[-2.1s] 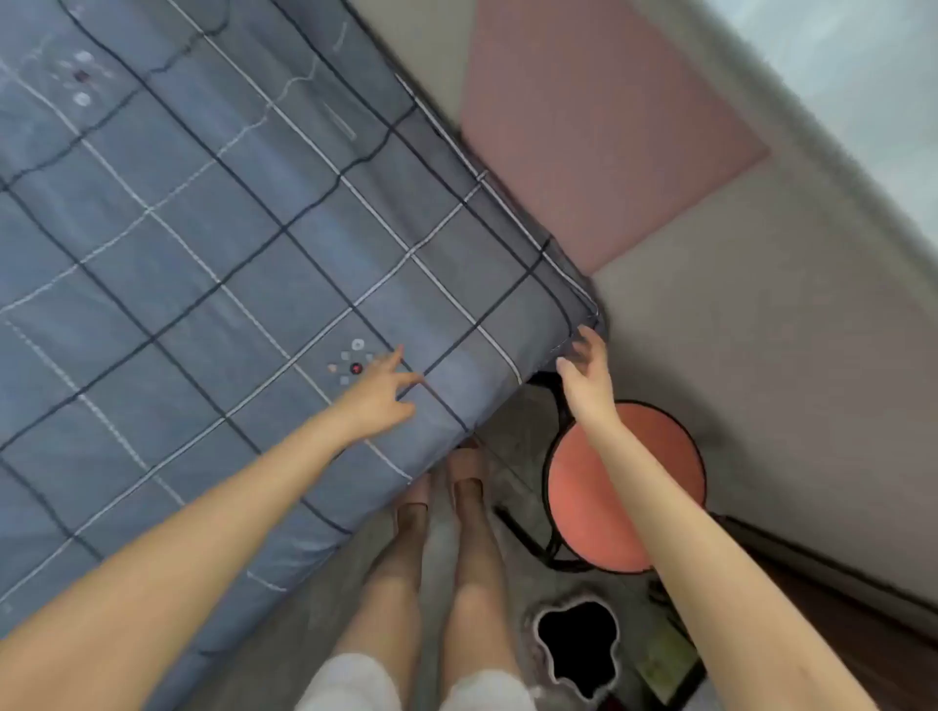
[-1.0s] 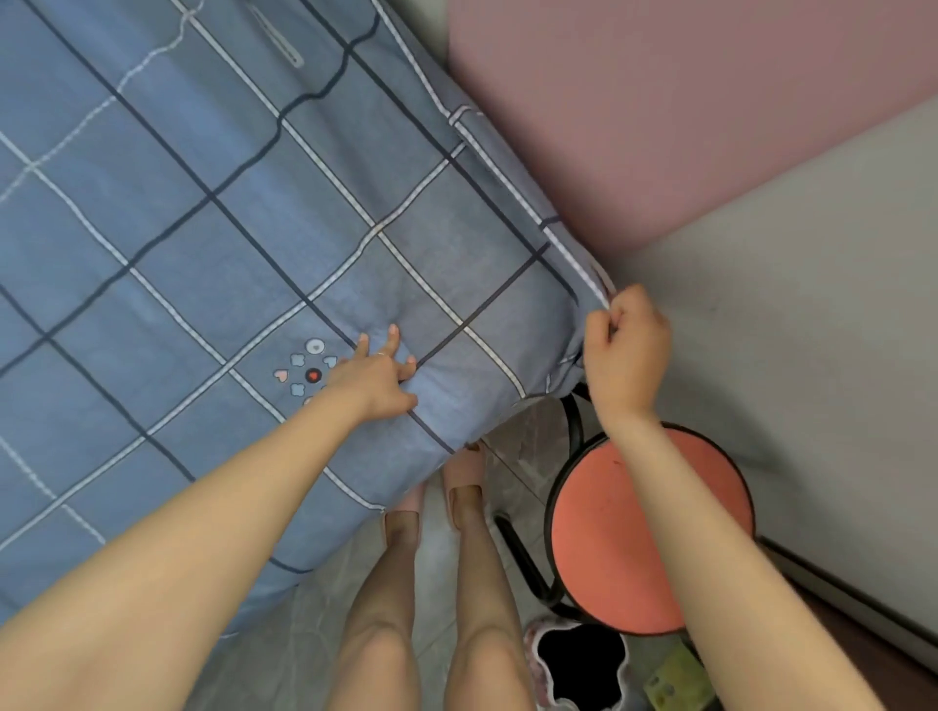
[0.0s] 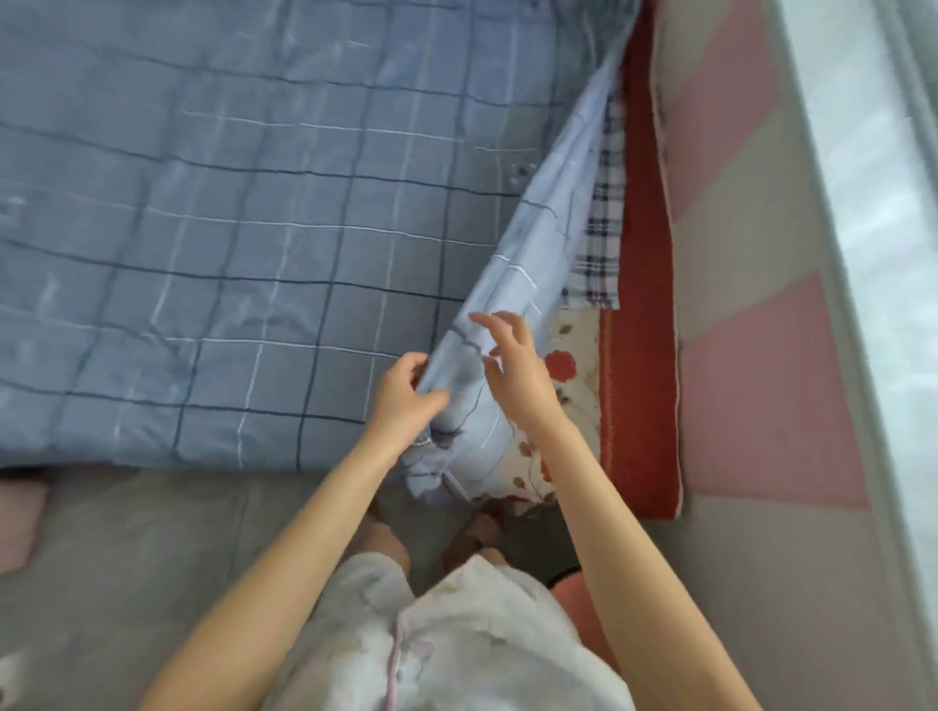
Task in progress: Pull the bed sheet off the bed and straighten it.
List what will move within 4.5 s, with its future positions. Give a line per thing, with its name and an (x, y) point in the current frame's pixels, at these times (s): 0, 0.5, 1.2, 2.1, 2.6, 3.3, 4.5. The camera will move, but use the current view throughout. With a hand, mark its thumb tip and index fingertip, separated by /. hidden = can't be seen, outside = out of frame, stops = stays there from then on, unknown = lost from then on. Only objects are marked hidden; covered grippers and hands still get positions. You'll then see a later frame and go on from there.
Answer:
blue checked bed sheet: (293, 220) (31, 226) outside outside outside outside (89, 330)
left hand: (441, 394)/(444, 367) (76, 459)/(86, 421) outside outside outside outside (174, 479)/(172, 457)
right hand: (494, 364)/(477, 321) (181, 320)/(161, 317) outside outside outside (76, 381)/(104, 355) (205, 309)/(220, 286)

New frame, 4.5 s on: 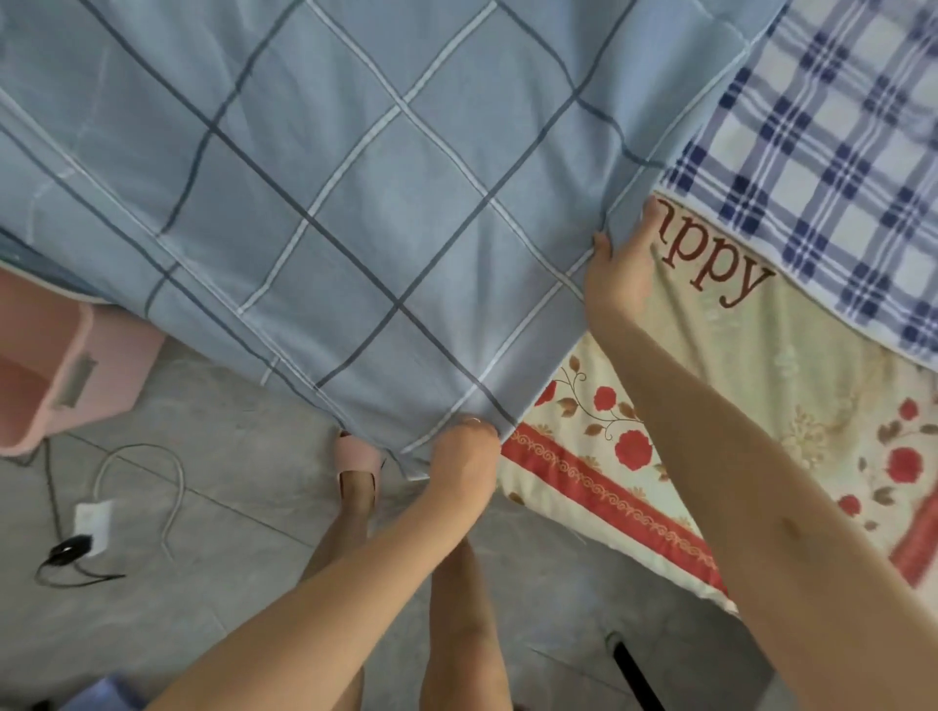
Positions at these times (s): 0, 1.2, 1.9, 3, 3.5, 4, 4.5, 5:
blue checked bed sheet: (381, 176) (530, 264) (424, 281) (390, 354) (407, 375) (440, 397) (448, 416) (444, 432)
left hand: (462, 506)/(475, 477) (468, 486)/(453, 455) (323, 366)/(323, 363) (280, 461)/(277, 449) (260, 498)/(232, 465) (364, 510)/(394, 511) (361, 566)/(353, 581) (342, 580)/(321, 606)
right hand: (612, 239)/(654, 205) (657, 516)/(676, 470) (502, 510)/(472, 466) (440, 554)/(446, 544) (495, 606)/(505, 601) (524, 681)/(569, 680) (558, 690)/(603, 691) (602, 707)/(606, 701)

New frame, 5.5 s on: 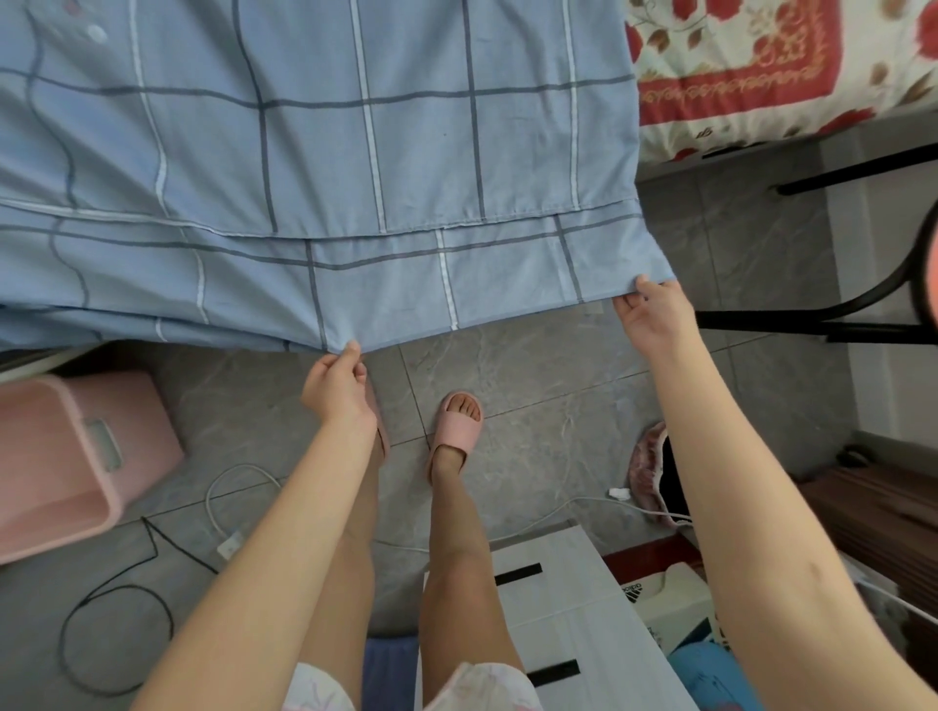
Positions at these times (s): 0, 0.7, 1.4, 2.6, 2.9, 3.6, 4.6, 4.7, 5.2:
blue checked bed sheet: (330, 161) (285, 154) (236, 154) (213, 171) (217, 181) (150, 134) (53, 181) (49, 187) (50, 179)
left hand: (361, 344)/(346, 356) (370, 335)/(360, 341) (283, 312)/(223, 326) (214, 347)/(197, 353) (220, 358)/(207, 366) (214, 335)/(197, 321) (3, 353)/outside outside outside
right hand: (635, 276)/(637, 260) (497, 302)/(463, 341) (385, 314)/(390, 302) (376, 314)/(388, 308) (380, 307)/(386, 302) (223, 291)/(185, 304) (236, 314)/(241, 308) (232, 312)/(239, 307) (227, 315)/(234, 309)

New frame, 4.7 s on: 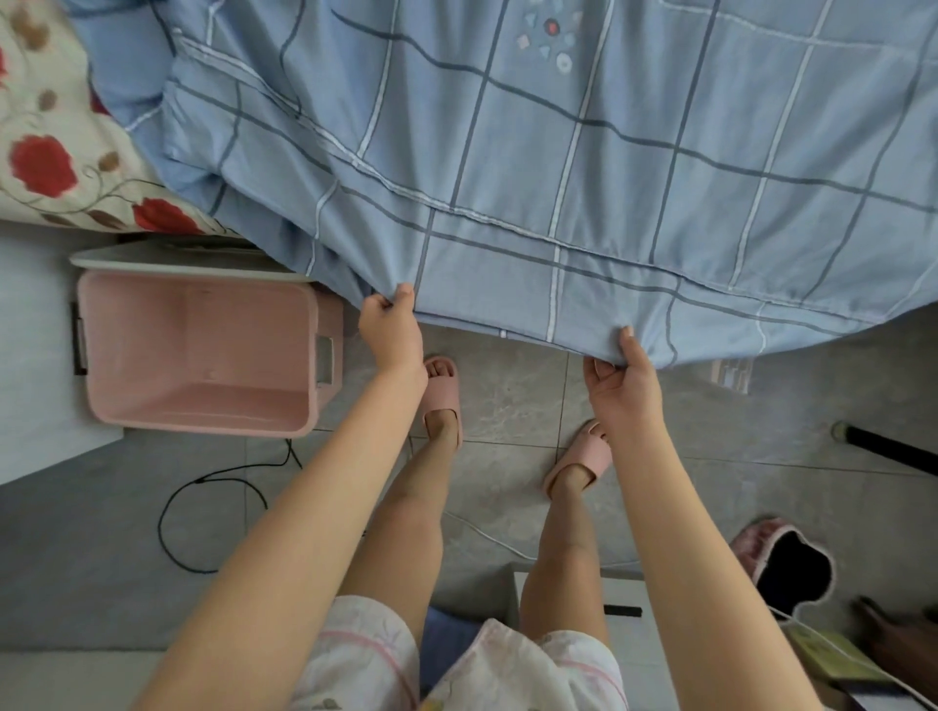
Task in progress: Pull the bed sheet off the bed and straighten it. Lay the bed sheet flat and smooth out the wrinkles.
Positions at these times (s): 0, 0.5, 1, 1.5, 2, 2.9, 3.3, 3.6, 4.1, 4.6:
blue checked bed sheet: (542, 169) (548, 162) (548, 169) (541, 127) (503, 43) outside outside outside outside outside
left hand: (402, 288)/(402, 304) (392, 305)/(391, 300) (402, 287)/(398, 267) (297, 269)/(289, 273) (337, 305)/(333, 297) (153, 121)/(160, 140) (128, 137)/(137, 150) (102, 141)/(110, 157) (87, 127)/(73, 134) (84, 159)/(93, 164)
right hand: (617, 324)/(619, 319) (616, 326)/(616, 320) (630, 330)/(627, 331) (616, 321)/(621, 329) (556, 297)/(575, 292) outside outside outside outside outside

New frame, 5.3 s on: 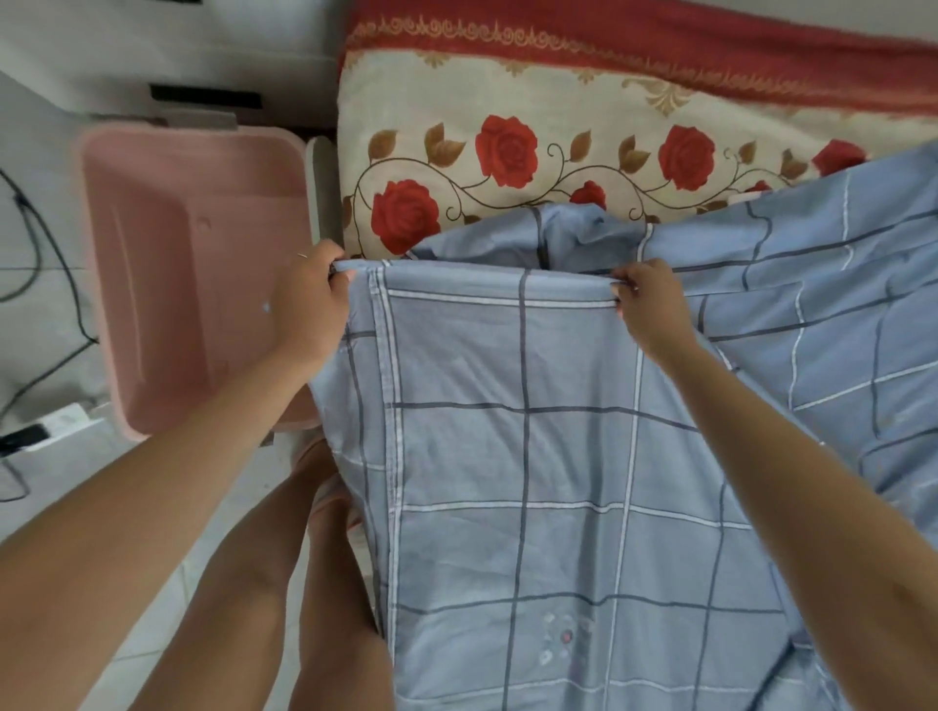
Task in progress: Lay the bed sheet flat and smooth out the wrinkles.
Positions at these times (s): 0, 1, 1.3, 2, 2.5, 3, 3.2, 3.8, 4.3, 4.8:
blue checked bed sheet: (660, 454) (669, 478) (693, 476) (707, 401) (696, 395) (706, 387) (702, 385) (693, 390) (684, 388) (669, 380)
left hand: (337, 264)/(341, 269) (521, 319)/(547, 269) (547, 305)/(547, 264) (540, 243)/(526, 235) (572, 233)/(556, 223) (556, 220)/(538, 214) (543, 219)/(525, 211) (533, 227)/(514, 229) (525, 208)/(514, 206) (533, 182)/(520, 184)
right hand: (626, 282)/(618, 281) (732, 435)/(789, 414) (797, 412)/(797, 391) (801, 229)/(835, 226) (772, 201)/(776, 190) (802, 200)/(800, 193) (780, 205)/(787, 182) (705, 222)/(705, 200) (707, 189)/(700, 191) (706, 181)/(702, 189)

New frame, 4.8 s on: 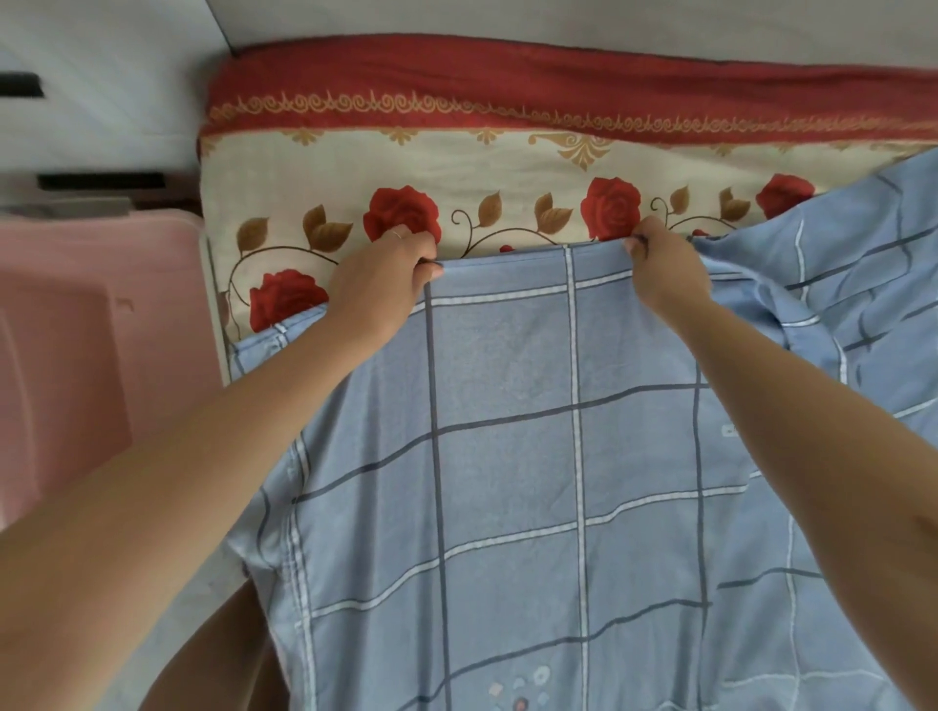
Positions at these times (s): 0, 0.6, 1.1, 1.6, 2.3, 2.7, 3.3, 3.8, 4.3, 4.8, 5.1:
blue checked bed sheet: (623, 462) (614, 468) (613, 473) (561, 533) (484, 624) (504, 627) (504, 627) outside outside outside outside
left hand: (435, 257)/(423, 258) (434, 253)/(418, 256) (406, 331)/(386, 315) (314, 324)/(297, 321) (168, 345)/(165, 344) (292, 561)/(299, 498) (312, 676)/(338, 662) outside/(335, 707) outside outside outside
right hand: (638, 234)/(637, 241) (629, 232)/(635, 233) (439, 352)/(476, 277) (432, 360)/(469, 269) (337, 557)/(349, 490) (346, 630)/(385, 558) outside outside outside outside outside

